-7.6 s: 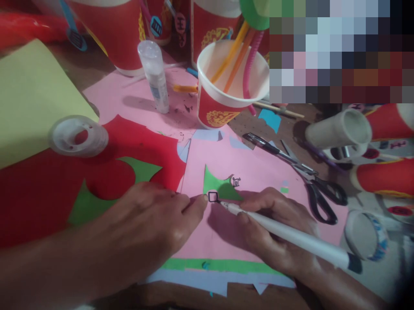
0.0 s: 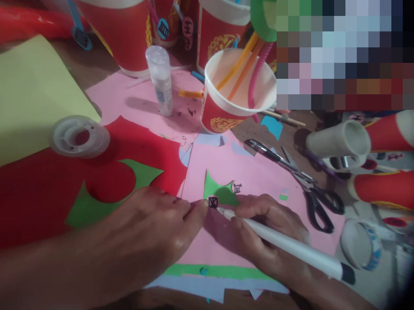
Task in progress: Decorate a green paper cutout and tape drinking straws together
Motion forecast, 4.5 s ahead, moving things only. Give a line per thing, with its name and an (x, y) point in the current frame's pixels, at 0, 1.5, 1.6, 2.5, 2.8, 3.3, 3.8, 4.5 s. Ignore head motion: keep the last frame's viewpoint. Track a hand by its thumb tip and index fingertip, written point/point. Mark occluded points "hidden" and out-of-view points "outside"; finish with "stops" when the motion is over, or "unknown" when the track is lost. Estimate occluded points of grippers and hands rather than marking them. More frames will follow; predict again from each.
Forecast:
white marker pen: (286, 243) (291, 241) (299, 232) (331, 227) (322, 220) (316, 218) (298, 218) (327, 227)
small pink paper piece with black character: (237, 188) (237, 188) (237, 188) (237, 188) (237, 188) (237, 188) (237, 188) (229, 171)
right hand: (239, 214)/(242, 222) (241, 213)/(247, 220) (248, 212)/(253, 215) (298, 206)/(301, 196) (295, 202)/(294, 192) (290, 200)/(291, 188) (283, 201)/(275, 192) (287, 205)/(279, 208)

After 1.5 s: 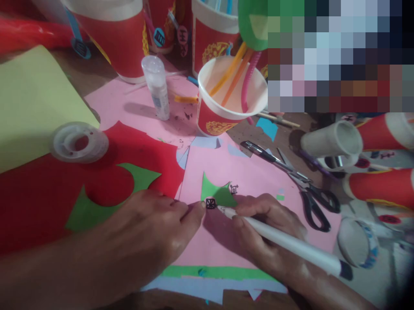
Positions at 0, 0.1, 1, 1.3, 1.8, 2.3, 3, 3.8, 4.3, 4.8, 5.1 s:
white marker pen: (285, 240) (292, 231) (323, 226) (315, 219) (310, 217) (293, 218) (319, 226) (255, 172) (243, 170) stops
small pink paper piece with black character: (234, 189) (234, 189) (234, 189) (234, 189) (234, 189) (234, 189) (226, 172) (217, 154) hidden hidden hidden
left hand: (165, 222)/(197, 217) (167, 223)/(198, 215) (181, 216)/(192, 222) (179, 210)/(190, 210) (206, 203)/(200, 190) (207, 202)/(200, 200) (204, 206)/(227, 195) (198, 164)/(198, 163) (213, 152)/(208, 147) (210, 153)/(208, 157) (212, 150)/(207, 162)
right hand: (237, 214)/(243, 221) (243, 213)/(249, 216) (291, 206)/(294, 196) (289, 202)/(288, 192) (285, 200)/(285, 188) (278, 202)/(269, 192) (281, 205)/(274, 208) (246, 163)/(233, 153) (239, 171)/(228, 157) stops

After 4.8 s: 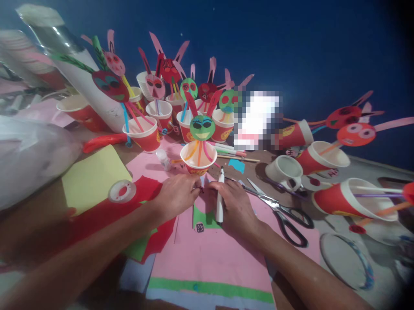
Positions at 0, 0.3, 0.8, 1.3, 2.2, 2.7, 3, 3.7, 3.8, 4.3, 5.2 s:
white marker pen: (220, 196) (220, 198) (221, 197) (221, 197) (240, 210) (248, 226) (241, 225) (231, 222) (231, 222) (257, 215) (258, 221)
small pink paper piece with black character: hidden hidden hidden hidden hidden (216, 230) (218, 229) (218, 222) stops
left hand: (197, 188)/(197, 191) (197, 186)/(196, 194) (200, 188)/(198, 186) (195, 187)/(195, 195) (199, 213)/(201, 220) (209, 227)/(209, 238) (210, 226)/(213, 234) (193, 250)/(215, 241) (194, 249)/(215, 241) (199, 251)/(216, 244) (208, 251)/(220, 232)
right hand: (218, 198)/(208, 189) (218, 198)/(209, 189) (217, 198)/(208, 190) (219, 199)/(208, 189) (227, 209)/(224, 198) (224, 229)/(224, 214) (226, 224)/(223, 215) (227, 221)/(218, 210) (228, 222)/(218, 210) (243, 211)/(228, 207) (230, 217)/(235, 223)

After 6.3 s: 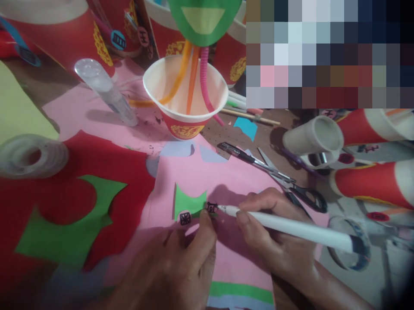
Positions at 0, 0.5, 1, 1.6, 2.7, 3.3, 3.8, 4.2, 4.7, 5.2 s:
white marker pen: (292, 226) (279, 230) (284, 232) (285, 227) (282, 230) (277, 238) (289, 216) (278, 238) (280, 236) (283, 229)
left hand: (200, 259)/(214, 224) (202, 266)/(214, 223) (198, 257)/(210, 215) (200, 260)/(209, 218) (182, 252)/(206, 219) (184, 254)/(204, 228) (185, 251)/(201, 225) (183, 251)/(200, 224) (186, 252)/(202, 225) (185, 244)/(211, 218)
right hand: (237, 211)/(241, 216) (229, 211)/(234, 219) (235, 216)/(239, 225) (236, 210)/(240, 217) (239, 210)/(240, 218) (235, 217)/(233, 224) (245, 206)/(249, 212) (239, 220)/(238, 228) (238, 215)/(241, 225) (239, 210)/(241, 220)

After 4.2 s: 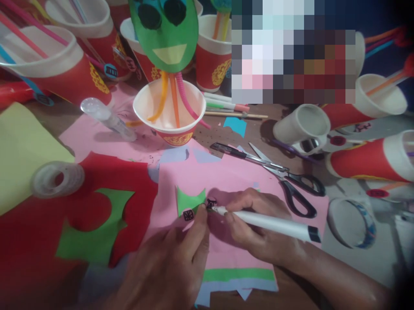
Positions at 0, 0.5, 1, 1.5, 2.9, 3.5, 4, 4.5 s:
white marker pen: (267, 222) (269, 220) (272, 214) (272, 209) (283, 194) (291, 189) (286, 209) (278, 203)
left hand: (191, 244)/(204, 220) (193, 245)/(205, 220) (191, 237)/(212, 213) (192, 233)/(210, 212) (195, 227)/(212, 211) (145, 227)/(169, 218) unknown
right hand: (233, 211)/(232, 218) (232, 207)/(235, 215) (234, 203)/(236, 211) (233, 202)/(236, 210) (242, 190)/(246, 196) (265, 182)/(260, 175) (260, 194)/(249, 181) (249, 195)/(246, 189)

